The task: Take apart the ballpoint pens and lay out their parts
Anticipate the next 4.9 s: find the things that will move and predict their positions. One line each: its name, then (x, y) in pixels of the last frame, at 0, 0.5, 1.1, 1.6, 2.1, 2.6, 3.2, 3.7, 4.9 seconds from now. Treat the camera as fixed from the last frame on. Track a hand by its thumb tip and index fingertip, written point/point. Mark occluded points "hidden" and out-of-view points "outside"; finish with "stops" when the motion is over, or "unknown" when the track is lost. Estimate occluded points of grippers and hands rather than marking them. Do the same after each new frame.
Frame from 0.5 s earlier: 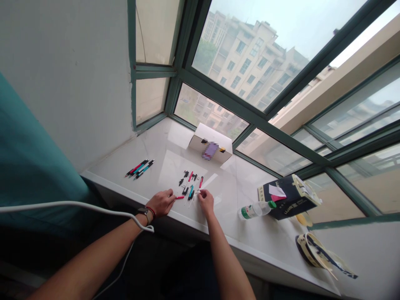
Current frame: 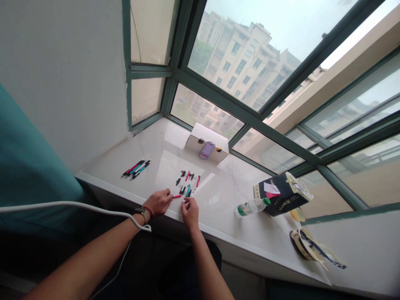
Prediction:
red pen barrel: (176, 197) (176, 197) (198, 201) stops
right hand: (185, 203)/(184, 200) (179, 197)/(178, 197) (202, 207)/(201, 207) (199, 202)/(199, 203) (197, 201)/(198, 202) (209, 202)/(204, 205) (172, 198)/(170, 198) (178, 198)/(175, 197) (180, 197)/(180, 197)

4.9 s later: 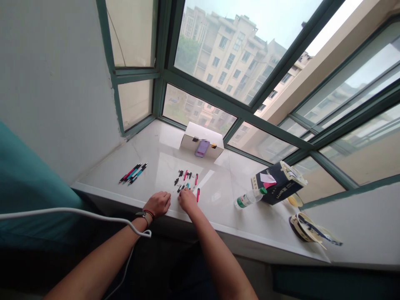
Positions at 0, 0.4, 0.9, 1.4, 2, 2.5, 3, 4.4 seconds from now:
left hand: (170, 199)/(169, 202) (169, 200)/(169, 202) (169, 200)/(169, 202) (169, 200)/(169, 202) (169, 200)/(169, 201) (169, 200)/(169, 202) (169, 200)/(168, 202) (139, 179)/(134, 176)
right hand: (180, 196)/(180, 196) (177, 199)/(176, 198) (196, 195)/(195, 192) (200, 192)/(199, 190) (197, 193)/(195, 191) (198, 193)/(197, 191) (207, 206)/(205, 205) (208, 207)/(207, 205)

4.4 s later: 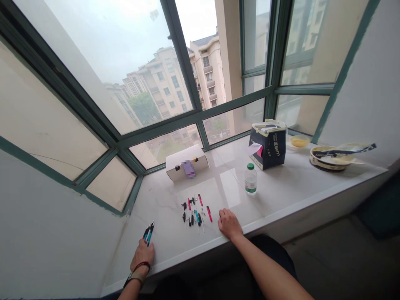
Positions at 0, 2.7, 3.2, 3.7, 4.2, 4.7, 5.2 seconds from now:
teal ballpoint pen: (149, 235) outside outside outside outside outside outside
right hand: (222, 218)/(220, 216) (222, 296)/outside (204, 286)/outside outside outside outside outside

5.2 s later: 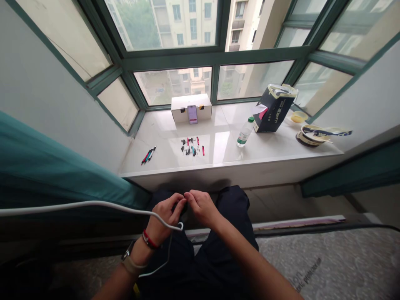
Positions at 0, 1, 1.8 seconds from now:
left hand: (184, 203)/(184, 202) (185, 217)/(186, 213) (183, 212)/(183, 209)
right hand: (187, 194)/(193, 206) (189, 208)/(191, 215) (190, 204)/(189, 208)

